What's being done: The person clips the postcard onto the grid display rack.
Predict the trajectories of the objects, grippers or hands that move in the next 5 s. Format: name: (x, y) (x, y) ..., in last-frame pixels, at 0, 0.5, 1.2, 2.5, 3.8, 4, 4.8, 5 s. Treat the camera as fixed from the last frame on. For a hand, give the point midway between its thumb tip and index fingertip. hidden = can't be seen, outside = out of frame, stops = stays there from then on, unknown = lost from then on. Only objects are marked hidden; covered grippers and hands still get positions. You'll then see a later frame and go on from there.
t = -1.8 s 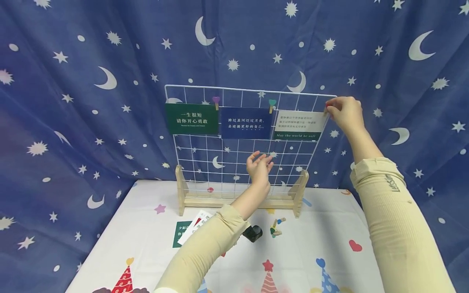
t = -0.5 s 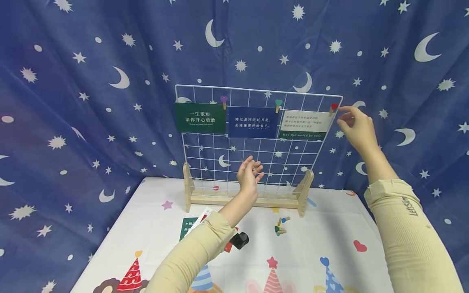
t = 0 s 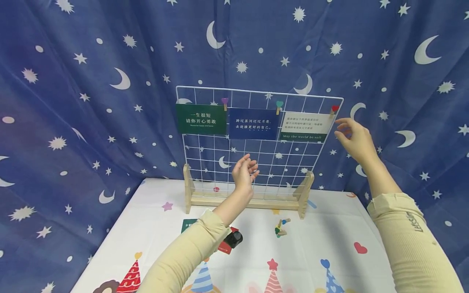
left hand: (249, 157) (235, 153) (228, 157) (208, 190) (204, 220) (207, 222) (206, 233) (206, 233)
right hand: (336, 127) (329, 134) (322, 145) (308, 170) (290, 202) (289, 208) (287, 226) (286, 226)

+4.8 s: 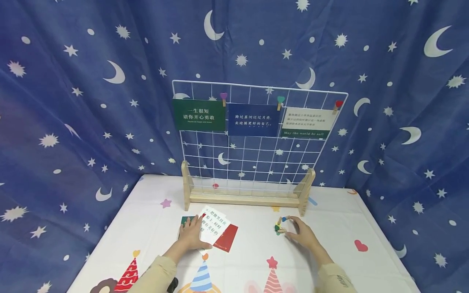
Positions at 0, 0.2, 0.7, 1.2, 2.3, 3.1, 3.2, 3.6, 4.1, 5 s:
white postcard with large Chinese text: (210, 228) (211, 227) (212, 227) (213, 226) (210, 227) (208, 216) (207, 217) (205, 215) (203, 216) (201, 215)
left hand: (205, 231) (205, 231) (207, 230) (208, 229) (200, 223) (199, 216) (198, 216) (195, 215) stops
right hand: (287, 225) (287, 224) (287, 226) (283, 227) (279, 227) (279, 230) (278, 230) (278, 235) (282, 232) (280, 230)

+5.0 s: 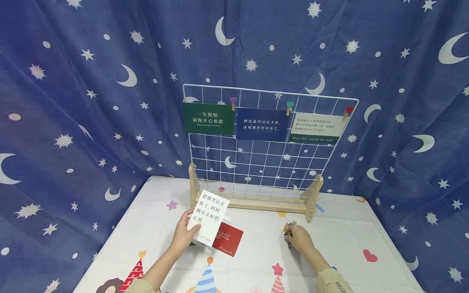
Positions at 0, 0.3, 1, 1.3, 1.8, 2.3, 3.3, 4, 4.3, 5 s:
white postcard with large Chinese text: (207, 218) (210, 218) (210, 203) (210, 200) (209, 193) (208, 186) (207, 170) (206, 164) stops
wooden clip with dark green heart: (287, 234) (287, 233) (280, 224) (278, 221) (269, 213) (261, 200) (238, 166) (231, 150) (227, 147) (224, 143)
left hand: (198, 217) (200, 218) (201, 208) (201, 204) (201, 197) (201, 191) (199, 176) (198, 170) (198, 168) (200, 165)
right hand: (286, 236) (286, 235) (279, 225) (277, 222) (269, 212) (261, 201) (241, 164) (235, 148) (231, 145) (228, 142)

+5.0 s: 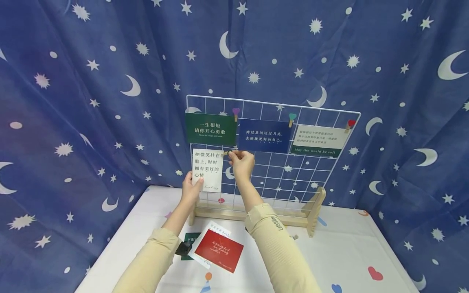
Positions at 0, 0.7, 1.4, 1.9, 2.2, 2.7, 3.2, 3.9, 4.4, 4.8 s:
left hand: (200, 175) (201, 174) (193, 172) (193, 174) (193, 174) (193, 177) (194, 184) (198, 192) (202, 198) (205, 205)
right hand: (229, 151) (228, 151) (229, 155) (235, 164) (240, 171) (243, 176) (247, 183) (256, 192) (262, 198) (267, 205)

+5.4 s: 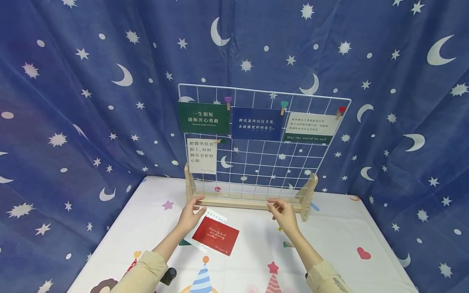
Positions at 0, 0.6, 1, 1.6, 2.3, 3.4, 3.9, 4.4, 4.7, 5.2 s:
red postcard: (215, 236) (215, 236) (215, 236) (217, 235) (217, 236) (215, 234) (212, 233) (209, 235) (209, 234) (202, 228)
left hand: (204, 203) (211, 209) (212, 215) (215, 224) (214, 234) (211, 231) (203, 229) (197, 231) (194, 230) (191, 229)
right hand: (267, 203) (273, 212) (277, 222) (282, 230) (283, 232) (282, 238) stops

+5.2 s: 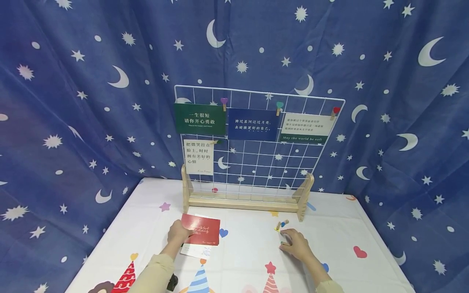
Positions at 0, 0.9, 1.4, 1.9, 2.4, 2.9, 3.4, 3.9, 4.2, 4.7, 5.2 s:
red postcard: (199, 230) (203, 223) (212, 224) (214, 216) (217, 212) (216, 208) (216, 209) (216, 207) (217, 206) (218, 206) (221, 199)
wooden clip with teal heart: (284, 243) (285, 243) (285, 244) (284, 243) (284, 241) (285, 239) (285, 231) (281, 229) (282, 221) stops
left hand: (188, 230) (190, 222) (197, 221) (201, 214) (201, 209) (202, 208) (202, 208) (202, 206) (202, 206) (203, 205) (207, 200)
right hand: (280, 239) (282, 243) (284, 245) (284, 245) (284, 242) (284, 239) (283, 231) (281, 231) (280, 219) (280, 213) (276, 218)

